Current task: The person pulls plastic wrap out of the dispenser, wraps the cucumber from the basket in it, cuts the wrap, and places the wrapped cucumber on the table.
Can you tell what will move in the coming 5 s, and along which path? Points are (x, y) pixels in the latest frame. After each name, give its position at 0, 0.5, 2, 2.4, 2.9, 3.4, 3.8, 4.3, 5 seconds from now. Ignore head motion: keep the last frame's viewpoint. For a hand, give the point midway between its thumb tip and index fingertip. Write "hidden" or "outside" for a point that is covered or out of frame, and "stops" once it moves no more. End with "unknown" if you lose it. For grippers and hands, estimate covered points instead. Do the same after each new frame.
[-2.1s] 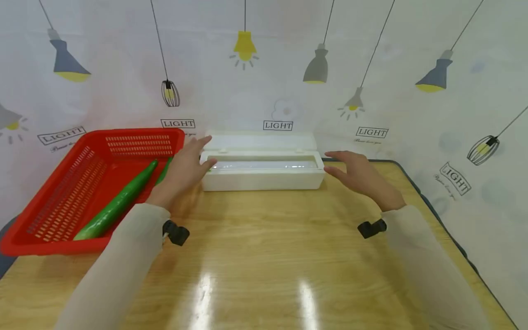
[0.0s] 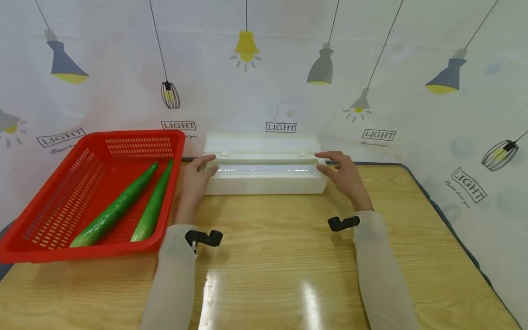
clear plastic wrap: (266, 170) (264, 170) (264, 166) (264, 165) (265, 163) (266, 160) (268, 158) stops
left hand: (220, 162) (218, 166) (217, 159) (215, 156) (217, 151) (216, 148) (214, 144) (213, 141) (211, 137)
right hand: (314, 162) (310, 166) (313, 158) (314, 156) (315, 150) (318, 146) (324, 143) (326, 141) (331, 138)

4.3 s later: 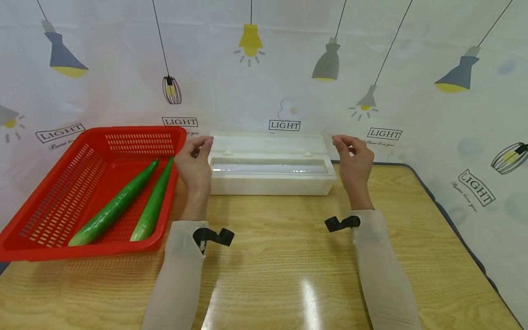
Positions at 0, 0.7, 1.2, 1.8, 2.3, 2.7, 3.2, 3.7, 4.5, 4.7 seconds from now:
clear plastic wrap: (271, 155) (272, 153) (273, 152) (273, 151) (273, 150) (273, 150) (274, 150) (275, 154) (274, 171) (275, 180)
left hand: (215, 139) (213, 135) (211, 132) (207, 129) (205, 127) (201, 126) (200, 125) (198, 129) (197, 169) (199, 179)
right hand: (331, 140) (336, 137) (341, 135) (344, 134) (349, 132) (354, 132) (358, 133) (360, 143) (364, 176) (364, 186)

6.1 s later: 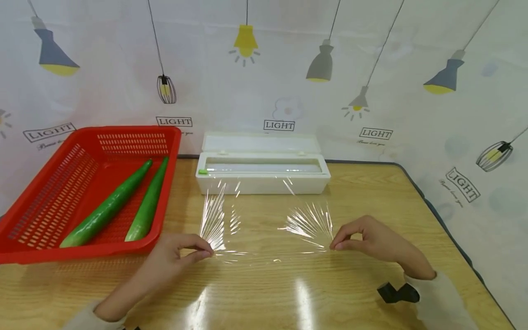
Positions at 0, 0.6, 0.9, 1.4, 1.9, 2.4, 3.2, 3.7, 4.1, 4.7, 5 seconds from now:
left hand: (215, 251) (215, 256) (213, 259) (216, 263) (205, 276) (200, 292) (200, 297) (197, 278) (167, 202) (144, 173) (126, 170)
right hand: (333, 243) (325, 249) (324, 254) (326, 257) stops

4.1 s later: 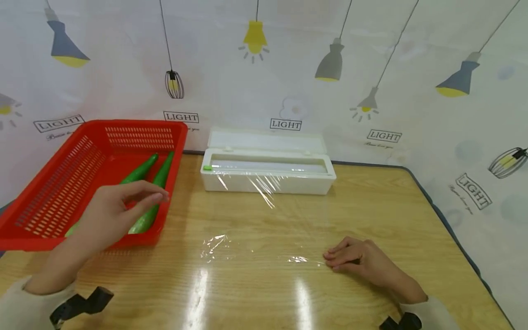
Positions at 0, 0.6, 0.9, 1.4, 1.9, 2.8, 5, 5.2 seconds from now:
long green cucumber: (134, 178) (134, 178) (134, 178) (134, 178) (134, 178) (134, 178) hidden (122, 169)
left hand: (171, 197) (149, 167) (132, 164) (108, 153) (107, 142) (133, 152) unknown

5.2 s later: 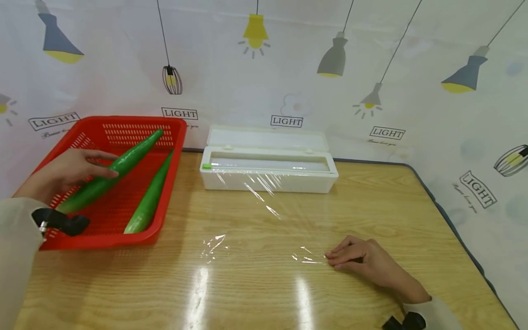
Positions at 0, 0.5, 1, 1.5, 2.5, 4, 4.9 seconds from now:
clear plastic wrap: (268, 217) (268, 218) (268, 217) (268, 217) (269, 217) (269, 219) (282, 204)
long green cucumber: (113, 175) (117, 166) (132, 151) (145, 146) (205, 147) (268, 186) (279, 224)
left hand: (128, 167) (133, 160) (148, 147) (161, 142) (210, 146) (267, 185) (279, 221)

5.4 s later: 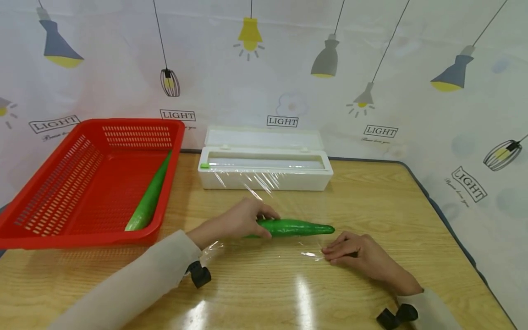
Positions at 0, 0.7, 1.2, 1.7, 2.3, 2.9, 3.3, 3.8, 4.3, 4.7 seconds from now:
clear plastic wrap: (274, 207) (271, 210) (269, 210) (269, 213) (266, 214) (266, 213) (265, 214) (266, 211) (267, 208) (267, 207)
left hand: (276, 226) (275, 228) (272, 227) (261, 220) (219, 232) (210, 250) (211, 248) (209, 240) (211, 230) (211, 226)
right hand: (327, 254) (326, 254) (327, 255) (326, 254) (326, 254) (326, 254) (326, 254) (327, 254) (328, 243) (325, 236)

